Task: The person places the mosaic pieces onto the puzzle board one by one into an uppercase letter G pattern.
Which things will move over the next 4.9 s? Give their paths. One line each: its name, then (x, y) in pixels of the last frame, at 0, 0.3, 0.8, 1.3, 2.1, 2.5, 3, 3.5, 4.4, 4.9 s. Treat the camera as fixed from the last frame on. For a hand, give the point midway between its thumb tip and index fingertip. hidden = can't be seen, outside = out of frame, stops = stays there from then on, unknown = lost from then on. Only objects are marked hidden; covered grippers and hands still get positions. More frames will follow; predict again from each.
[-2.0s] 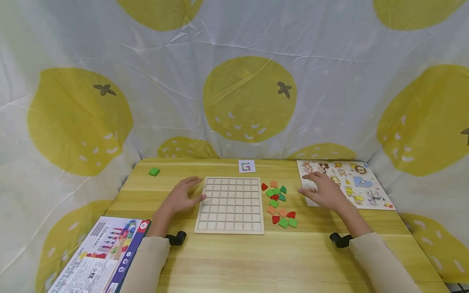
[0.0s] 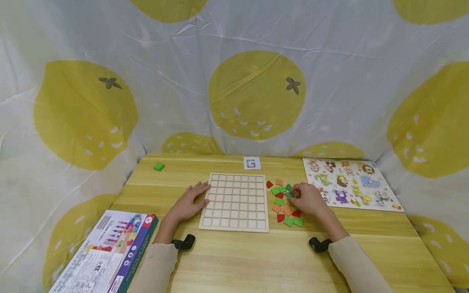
dark green quarter-circle tile: (289, 195) (289, 195) (286, 190) (264, 184) (230, 183) (221, 184) stops
right hand: (284, 198) (287, 198) (281, 192) (260, 186) (226, 183) (217, 184) (216, 185) (217, 183) (260, 182) (275, 186)

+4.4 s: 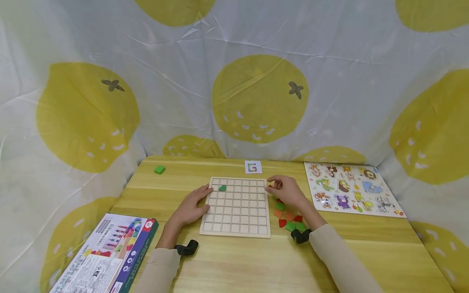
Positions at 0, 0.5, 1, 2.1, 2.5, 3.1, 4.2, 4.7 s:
light green square tile: hidden hidden (284, 194) (285, 194) (283, 191) (265, 187) (234, 187) (230, 188)
right hand: (262, 186) (277, 190) (281, 196) (283, 195) (278, 193) (262, 189) (229, 188) (225, 188)

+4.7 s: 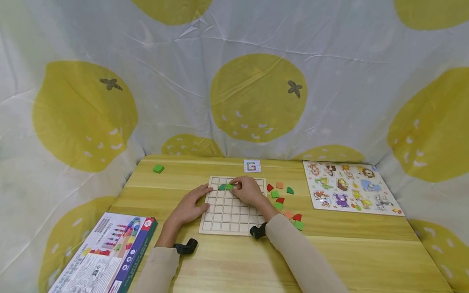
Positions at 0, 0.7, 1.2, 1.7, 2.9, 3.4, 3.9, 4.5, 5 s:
orange square tile: (280, 185) (280, 185) (280, 185) (280, 185) (279, 186) (280, 184) (276, 182) (261, 183) (248, 184)
right hand: (224, 187) (228, 188) (252, 185) (273, 183) (276, 187) (277, 185) (271, 184) (257, 184) (243, 186)

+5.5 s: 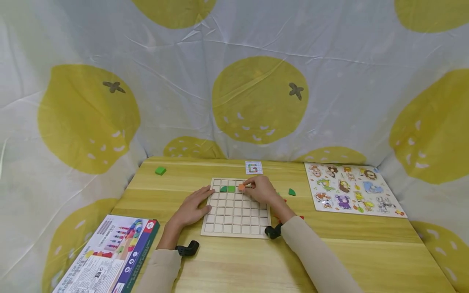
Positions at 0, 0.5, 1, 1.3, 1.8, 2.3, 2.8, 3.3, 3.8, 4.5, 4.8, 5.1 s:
dark green quarter-circle tile: (292, 192) (292, 192) (292, 192) (292, 192) (292, 192) (292, 192) (292, 192) (292, 191) (291, 191) (282, 188) (269, 187) (262, 187)
right hand: (237, 187) (235, 189) (235, 189) (235, 189) (245, 189) (263, 187) (280, 189) (286, 191) (286, 193) (277, 190) (264, 189) (256, 190)

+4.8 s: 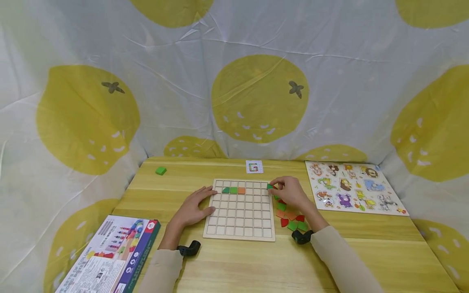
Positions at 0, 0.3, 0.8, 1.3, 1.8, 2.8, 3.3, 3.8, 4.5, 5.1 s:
dark green quarter-circle tile: (270, 186) (262, 186) (253, 189) (248, 190) stops
right hand: (264, 189) (256, 189) (247, 191) (242, 191) (242, 192) (266, 196) (278, 202) (282, 205) stops

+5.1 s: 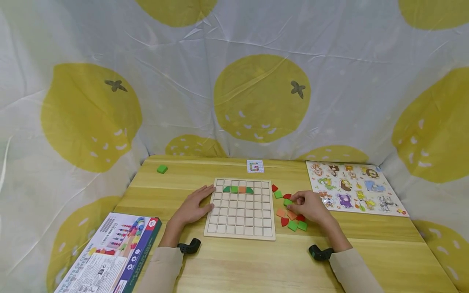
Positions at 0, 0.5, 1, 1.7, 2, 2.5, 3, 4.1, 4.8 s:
light green square tile: (288, 203) (278, 197) (255, 195) (230, 194) (227, 194) stops
right hand: (285, 205) (273, 200) (251, 198) (226, 196) (222, 197) (221, 197) (222, 196) (261, 200) (274, 211)

